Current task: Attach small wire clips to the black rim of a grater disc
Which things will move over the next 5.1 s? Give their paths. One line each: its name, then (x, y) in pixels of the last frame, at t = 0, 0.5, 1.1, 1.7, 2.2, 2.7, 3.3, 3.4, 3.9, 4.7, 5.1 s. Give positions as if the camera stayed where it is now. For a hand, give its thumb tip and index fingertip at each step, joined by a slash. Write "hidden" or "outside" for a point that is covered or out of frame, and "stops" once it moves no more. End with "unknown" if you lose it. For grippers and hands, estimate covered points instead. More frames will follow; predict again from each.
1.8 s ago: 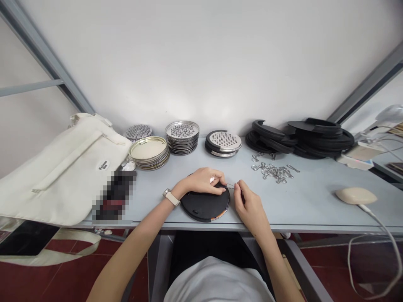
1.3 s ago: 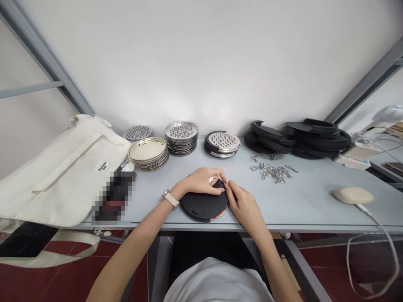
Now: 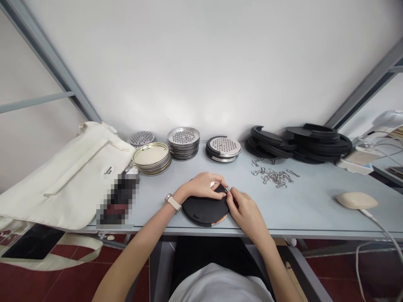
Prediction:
right hand: (229, 194)/(232, 204) (228, 195)/(232, 204) (229, 196)/(232, 204) (229, 196)/(231, 203) (230, 193)/(230, 200) (229, 191)/(227, 197) (229, 192)/(229, 201) (229, 193)/(229, 201) (228, 194)/(230, 203) stops

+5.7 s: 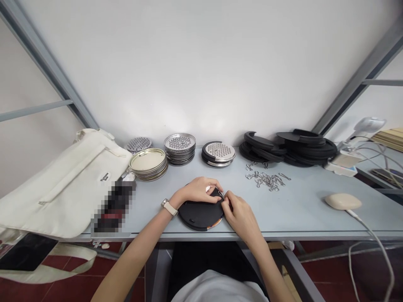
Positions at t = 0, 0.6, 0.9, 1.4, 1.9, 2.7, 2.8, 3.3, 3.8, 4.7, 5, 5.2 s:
right hand: (225, 200)/(226, 207) (225, 200)/(226, 207) (225, 200)/(226, 207) (225, 200)/(226, 207) (225, 200)/(226, 207) (224, 200)/(226, 207) (224, 199)/(225, 207) (223, 200)/(226, 208) (225, 200)/(227, 208) (223, 195)/(220, 199) (222, 195)/(221, 201) (225, 197)/(223, 204)

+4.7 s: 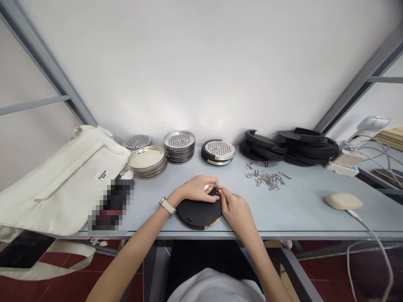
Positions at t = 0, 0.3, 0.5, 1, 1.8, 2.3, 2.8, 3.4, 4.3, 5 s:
right hand: (222, 193)/(219, 198) (221, 194)/(220, 200) (224, 196)/(222, 203) stops

